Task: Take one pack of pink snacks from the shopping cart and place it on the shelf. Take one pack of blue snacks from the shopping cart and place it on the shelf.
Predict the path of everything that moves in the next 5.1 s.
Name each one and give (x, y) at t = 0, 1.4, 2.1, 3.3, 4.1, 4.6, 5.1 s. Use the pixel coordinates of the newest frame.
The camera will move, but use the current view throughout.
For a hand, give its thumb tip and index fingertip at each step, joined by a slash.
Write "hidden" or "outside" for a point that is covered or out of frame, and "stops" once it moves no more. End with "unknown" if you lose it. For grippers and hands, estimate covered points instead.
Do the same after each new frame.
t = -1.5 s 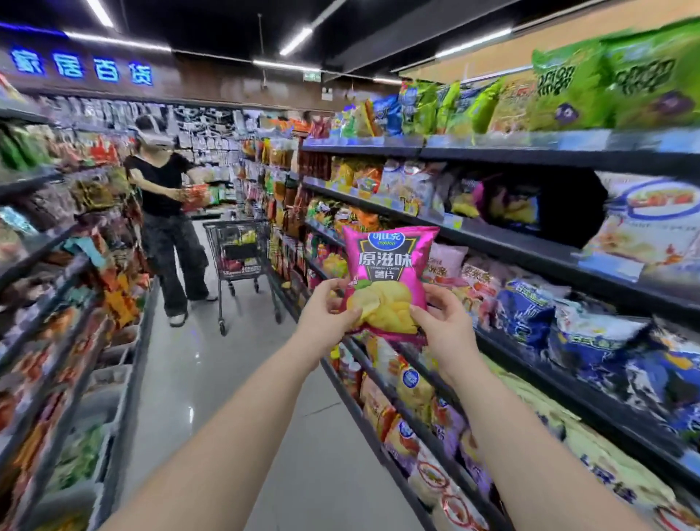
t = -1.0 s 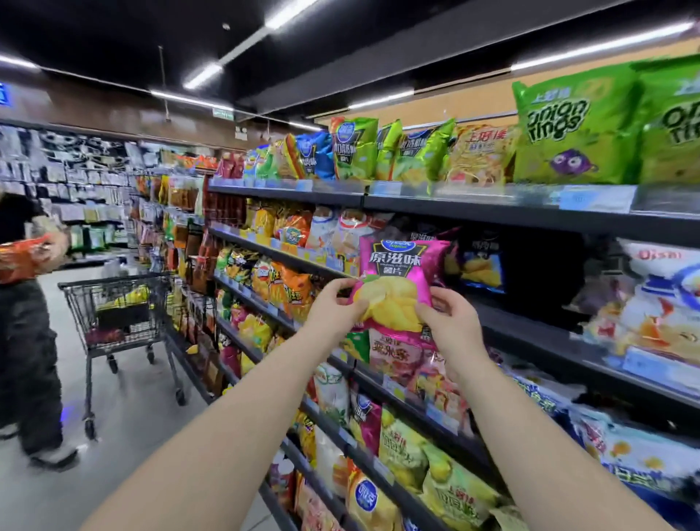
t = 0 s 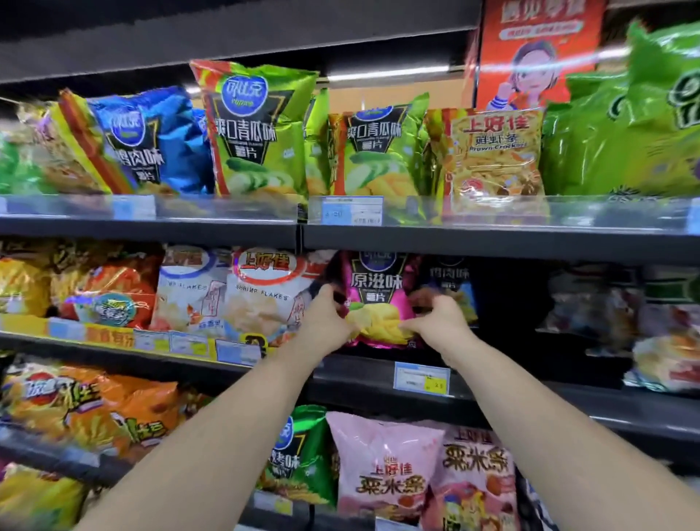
left hand: (361, 327)/(340, 295) outside unknown

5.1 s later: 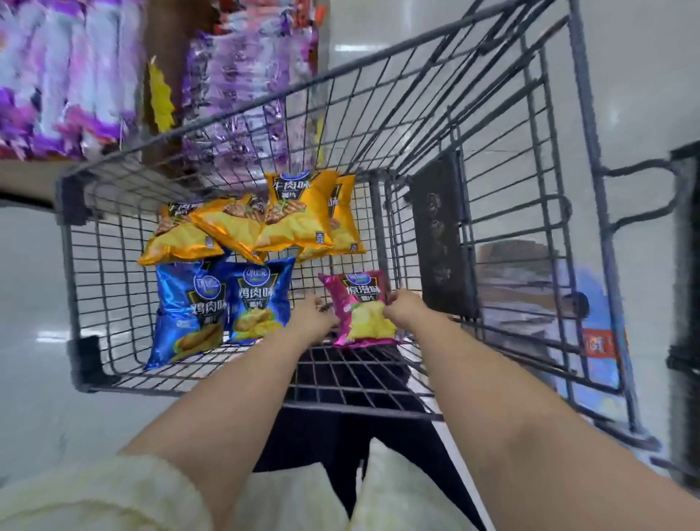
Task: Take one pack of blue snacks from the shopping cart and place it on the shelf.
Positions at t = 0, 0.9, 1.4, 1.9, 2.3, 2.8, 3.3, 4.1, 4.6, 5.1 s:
pink chip bag: (361, 309) (309, 314) outside outside outside hidden hidden hidden hidden hidden
left hand: (343, 319)/(321, 305) (286, 338)/(265, 328) outside outside outside unknown
right hand: (385, 310)/(390, 304) (312, 327)/(328, 301) outside outside outside unknown

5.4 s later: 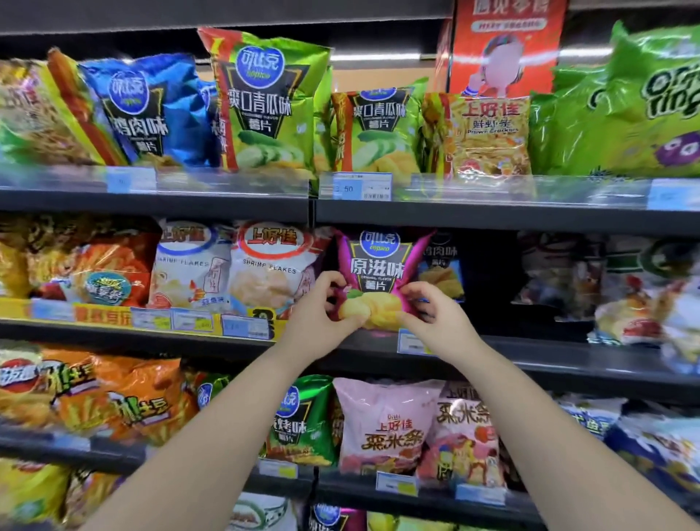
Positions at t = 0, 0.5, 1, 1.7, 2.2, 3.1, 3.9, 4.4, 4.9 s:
pink chip bag: (376, 277) (393, 282) stops
left hand: (366, 317)/(349, 286) (376, 317)/(367, 296) outside unknown
right hand: (398, 318)/(398, 295) (417, 324)/(420, 308) outside unknown

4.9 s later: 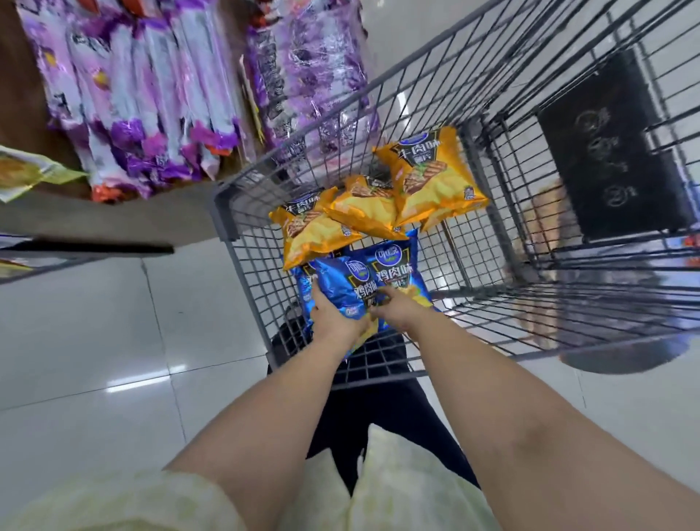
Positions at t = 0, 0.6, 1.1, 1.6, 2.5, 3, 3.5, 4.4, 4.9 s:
blue chip bag: (349, 293) (280, 222) outside hidden hidden hidden hidden hidden hidden
left hand: (376, 314)/(316, 280) (289, 278)/(227, 227) unknown
right hand: (370, 308)/(378, 291) (316, 258)/(321, 218) outside unknown

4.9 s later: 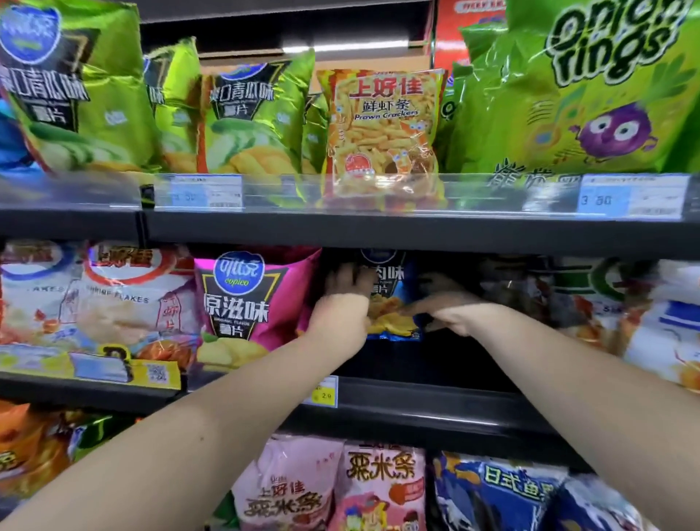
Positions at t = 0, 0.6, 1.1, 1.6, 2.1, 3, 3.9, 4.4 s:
blue chip bag: (386, 296) (377, 290) (371, 301) stops
left hand: (359, 318)/(371, 272) (374, 321)/(383, 273) (537, 326)/(544, 307) unknown
right hand: (398, 313)/(406, 280) (390, 313)/(408, 278) (590, 365)/(590, 342) unknown

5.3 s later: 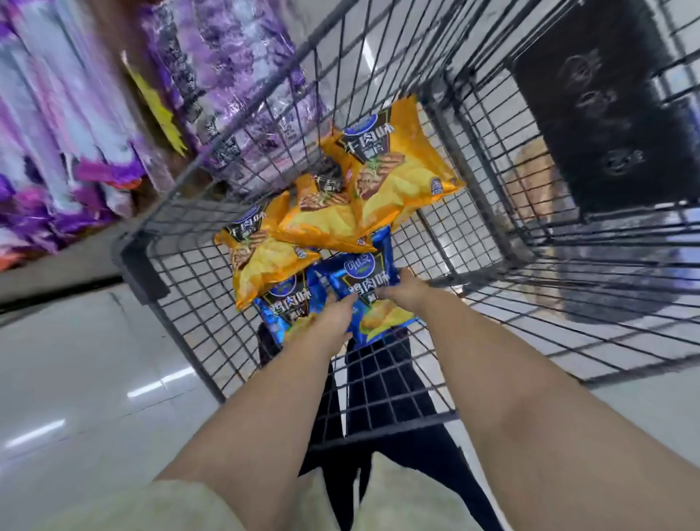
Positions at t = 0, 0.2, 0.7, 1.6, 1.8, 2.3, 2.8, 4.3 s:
blue chip bag: (369, 291) (370, 295) (318, 312) outside outside hidden hidden hidden
left hand: (361, 291)/(347, 294) (349, 285)/(332, 290) (274, 334)/(263, 317) outside outside unknown
right hand: (380, 290)/(396, 277) (366, 282)/(389, 278) (335, 322)/(341, 280) outside outside unknown

